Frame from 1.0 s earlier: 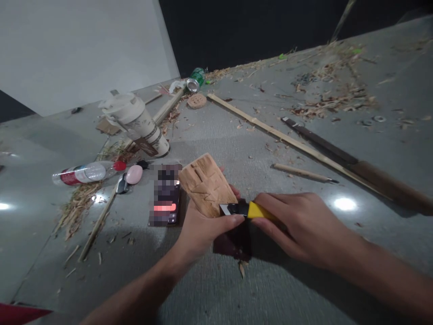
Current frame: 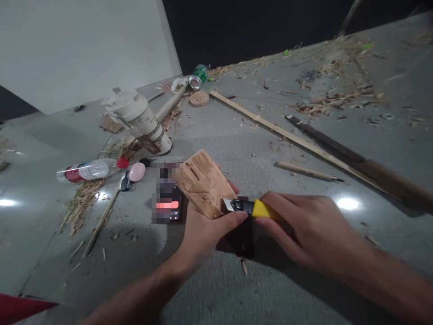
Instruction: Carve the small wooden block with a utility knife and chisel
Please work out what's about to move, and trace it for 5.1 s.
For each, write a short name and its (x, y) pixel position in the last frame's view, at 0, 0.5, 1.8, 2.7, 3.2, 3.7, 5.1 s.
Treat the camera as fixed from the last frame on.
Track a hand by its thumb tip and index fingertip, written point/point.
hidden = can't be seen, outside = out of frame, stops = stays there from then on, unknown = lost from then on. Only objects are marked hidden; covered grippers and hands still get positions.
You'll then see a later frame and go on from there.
small wooden block: (204, 185) (207, 186) (234, 142) (242, 210) (233, 207) (229, 206) (227, 208)
yellow and black utility knife: (260, 209) (260, 212) (308, 172) (300, 184) (294, 186) (270, 198) (260, 204)
left hand: (244, 212)/(221, 173) (250, 215)/(235, 196) (245, 149)/(227, 122) (246, 205)/(245, 186) (240, 201)/(257, 196) (257, 215)/(244, 182) (256, 204)/(247, 200)
right hand: (258, 218)/(271, 221) (256, 219)/(269, 223) (285, 172)/(304, 190) (277, 185)/(289, 198) (273, 186)/(281, 195) (256, 205)/(274, 211) (257, 211)/(268, 213)

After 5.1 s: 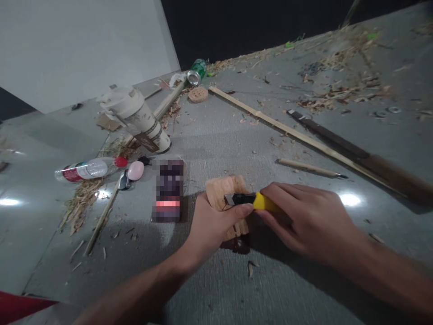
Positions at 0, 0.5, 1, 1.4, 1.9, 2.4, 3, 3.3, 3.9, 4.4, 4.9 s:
left hand: (257, 203)/(247, 198) (256, 200)/(242, 198) (251, 203)/(230, 176) (255, 208)/(224, 169) (260, 216)/(225, 165) (260, 210)/(247, 192) (257, 205)/(246, 195) (257, 205)/(247, 196) (254, 204)/(243, 197) (253, 201)/(238, 198) (256, 203)/(242, 190)
right hand: (258, 210)/(270, 211) (256, 209)/(267, 209) (258, 211)/(264, 209) (260, 211)/(265, 209) (258, 216)/(268, 216) (259, 214)/(264, 210) (258, 212)/(265, 208) (258, 212)/(263, 205) (257, 210)/(267, 209) stops

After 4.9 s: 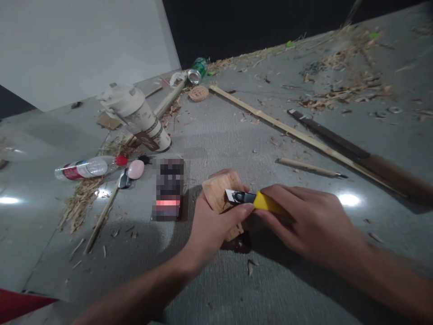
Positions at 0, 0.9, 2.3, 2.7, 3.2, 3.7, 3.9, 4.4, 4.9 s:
left hand: (256, 202)/(242, 189) (255, 204)/(242, 191) (260, 211)/(247, 191) (263, 218)/(240, 174) (263, 211)/(248, 193) (261, 208)/(247, 197) (259, 206)/(246, 196) (262, 214)/(239, 177) (260, 212)/(228, 171)

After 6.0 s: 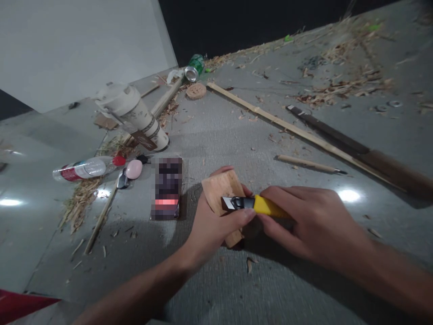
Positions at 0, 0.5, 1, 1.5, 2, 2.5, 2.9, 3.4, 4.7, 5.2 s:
small wooden block: (224, 204) (226, 204) (228, 205) (228, 207) (224, 208) (225, 206) (226, 208) (227, 208) (230, 212) (229, 211)
left hand: (258, 212)/(231, 170) (262, 216)/(236, 171) (266, 222)/(239, 171) (263, 215)/(238, 173) (257, 206)/(234, 173) (260, 217)/(233, 173) (258, 211)/(233, 174) (262, 216)/(236, 173) (256, 211)/(236, 175) (255, 209)/(234, 175)

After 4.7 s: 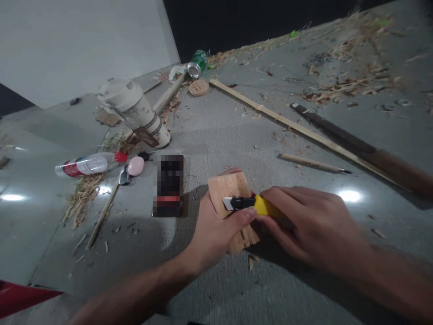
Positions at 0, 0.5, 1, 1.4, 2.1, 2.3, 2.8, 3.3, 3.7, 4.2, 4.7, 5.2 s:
left hand: (259, 209)/(239, 173) (258, 207)/(237, 173) (257, 206)/(238, 172) (258, 207)/(241, 177) (259, 206)/(245, 181) (259, 205)/(246, 187) (265, 215)/(249, 185) (269, 220)/(249, 180) (262, 210)/(246, 190) (263, 210)/(245, 182) (263, 214)/(249, 187) (263, 213)/(248, 186)
right hand: (257, 215)/(268, 215) (256, 215)/(265, 215) (255, 214)/(266, 215) (259, 205)/(271, 216) (259, 211)/(272, 213) stops

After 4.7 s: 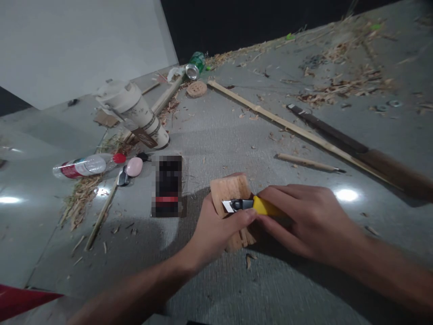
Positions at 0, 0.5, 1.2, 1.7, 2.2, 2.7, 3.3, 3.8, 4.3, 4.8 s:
left hand: (260, 212)/(246, 186) (259, 211)/(245, 186) (259, 216)/(238, 175) (257, 207)/(243, 184) (248, 198)/(240, 191) (256, 207)/(247, 196) (252, 200)/(241, 189) (256, 207)/(246, 193) (253, 202)/(243, 189) (258, 208)/(248, 192)

